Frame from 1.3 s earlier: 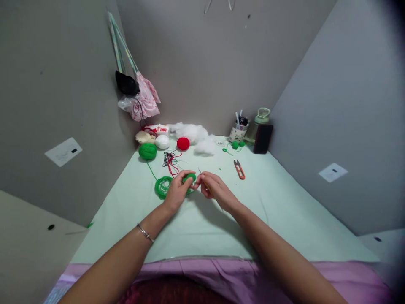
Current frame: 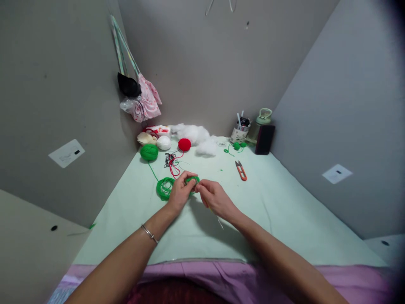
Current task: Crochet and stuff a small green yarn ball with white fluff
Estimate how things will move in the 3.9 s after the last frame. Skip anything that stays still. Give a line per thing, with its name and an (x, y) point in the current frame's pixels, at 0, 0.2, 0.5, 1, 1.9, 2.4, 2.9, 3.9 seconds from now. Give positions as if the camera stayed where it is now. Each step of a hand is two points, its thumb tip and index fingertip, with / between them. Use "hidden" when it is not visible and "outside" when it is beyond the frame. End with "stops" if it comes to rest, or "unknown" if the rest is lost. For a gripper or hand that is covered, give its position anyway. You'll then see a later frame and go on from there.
small green crocheted ball: (194, 180) (194, 181) (192, 179) (186, 173) (193, 179) (196, 179) (192, 182) (196, 181)
yellow-handled crochet hook: (209, 207) (208, 217) (213, 203) (216, 188) hidden hidden (222, 188) (222, 188)
left hand: (198, 180)/(197, 178) (196, 182)/(196, 178) (192, 181)/(193, 175) (187, 173)/(187, 167) (195, 180)/(189, 175) (198, 183)/(197, 174) (197, 183)/(193, 179) (198, 180)/(197, 177)
right hand: (196, 187)/(199, 195) (193, 192)/(201, 199) (195, 188)/(193, 198) (211, 182)/(212, 185) (205, 174)/(209, 177) (198, 182)/(200, 191) (196, 188)/(195, 195) (197, 185)/(203, 190)

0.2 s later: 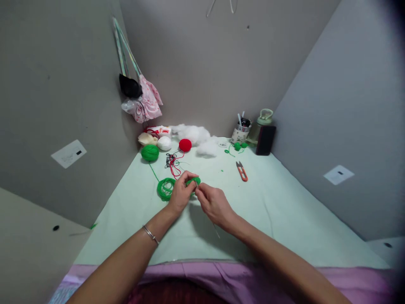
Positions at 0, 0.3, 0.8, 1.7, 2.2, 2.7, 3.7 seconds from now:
small green crocheted ball: (195, 181) (193, 179) (187, 173) (195, 179) (198, 179) (194, 182) (197, 181)
yellow-handled crochet hook: (209, 217) (214, 203) (217, 188) hidden hidden (223, 189) (223, 189)
left hand: (197, 182)/(197, 178) (194, 181)/(195, 175) (188, 173)/(188, 167) (197, 180)/(190, 175) (199, 183)/(198, 174) (198, 183)/(194, 179) (199, 180)/(198, 178)
right hand: (194, 192)/(202, 199) (196, 189)/(194, 198) (212, 182)/(213, 185) (207, 174)/(210, 177) (199, 182)/(201, 192) (197, 188)/(196, 195) (198, 185)/(204, 190)

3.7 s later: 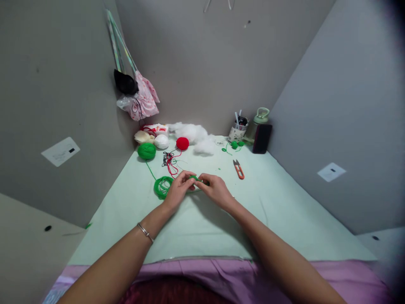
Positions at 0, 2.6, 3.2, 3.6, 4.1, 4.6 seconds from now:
left hand: (196, 179)/(195, 176) (184, 163)/(183, 155) (193, 179)/(193, 174) (193, 175)/(189, 171) (193, 180)/(188, 176) (194, 176)/(192, 172)
right hand: (195, 183)/(201, 189) (198, 177)/(198, 183) (193, 187)/(195, 192) (193, 183)/(194, 189) (191, 188)/(194, 194) (195, 183)/(195, 189)

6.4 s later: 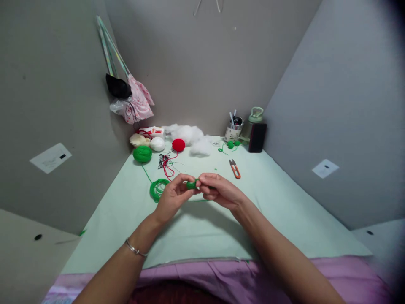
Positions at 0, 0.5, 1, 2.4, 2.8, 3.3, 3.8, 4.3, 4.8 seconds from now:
small green crocheted ball: (192, 185) (169, 174) (174, 176) (179, 180) (182, 181) (184, 182) (185, 184) (179, 176) (182, 179)
yellow-handled crochet hook: (213, 186) (213, 186) (211, 184) (203, 200) (202, 202) (203, 198) (202, 208) (200, 219) (203, 199)
left hand: (196, 190)/(194, 185) (174, 177)/(173, 170) (177, 176)/(179, 169) (184, 183)/(183, 175) (185, 183)/(183, 177) (187, 184)/(186, 180) (186, 187)/(186, 183) (181, 178)/(182, 170) (185, 182)/(184, 173)
right hand: (199, 179)/(198, 188) (202, 197)/(197, 202) (210, 184)/(204, 183) (187, 185)/(186, 194) (187, 187)/(185, 196) (189, 184)/(188, 195) (187, 195)/(189, 203) (180, 208)/(180, 222) (188, 185)/(189, 195)

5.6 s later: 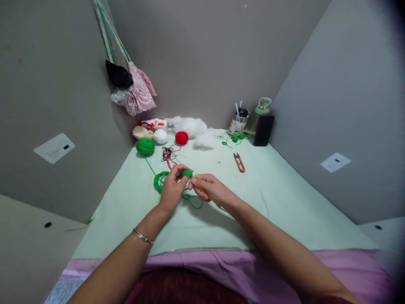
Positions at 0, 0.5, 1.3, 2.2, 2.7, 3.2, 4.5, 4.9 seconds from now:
small green crocheted ball: (187, 174) (184, 171) (185, 178) (178, 170) (169, 166) (165, 164) (195, 183) (191, 177)
yellow-handled crochet hook: (208, 195) (213, 191) (221, 184) stops
left hand: (189, 177)/(189, 170) (186, 170)/(182, 167) (192, 179)/(190, 178) (183, 173)/(182, 168) (174, 167)/(171, 163) (171, 165)/(167, 161) (199, 186)/(198, 182) (195, 181)/(193, 176)
right hand: (192, 179)/(192, 190) (209, 174)/(207, 176) (189, 180)/(194, 190) (204, 168)/(201, 175) (271, 163)/(253, 154) (307, 280)/(274, 285) (204, 175)/(205, 171) (207, 174)/(204, 164)

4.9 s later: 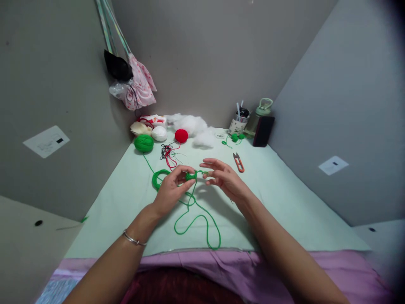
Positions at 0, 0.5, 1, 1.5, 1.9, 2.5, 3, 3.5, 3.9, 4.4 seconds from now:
small green crocheted ball: (190, 176) (182, 170) (182, 169) (186, 170) (191, 177) (193, 179) stops
yellow-handled crochet hook: (222, 184) (222, 184) (222, 184) (220, 181) (228, 165) (229, 166) (234, 164) stops
left hand: (195, 180)/(193, 175) (186, 172)/(183, 166) (186, 171)/(183, 165) (187, 169)/(186, 166) (193, 175)/(192, 172) (194, 177)/(193, 174) (192, 176)/(194, 175) (196, 180)/(195, 176) stops
right hand: (207, 173)/(204, 163) (190, 203)/(184, 207) (199, 229)/(194, 229) (219, 182)/(222, 181) (228, 165)/(230, 164) (227, 167)/(228, 165) (232, 163)/(230, 165) stops

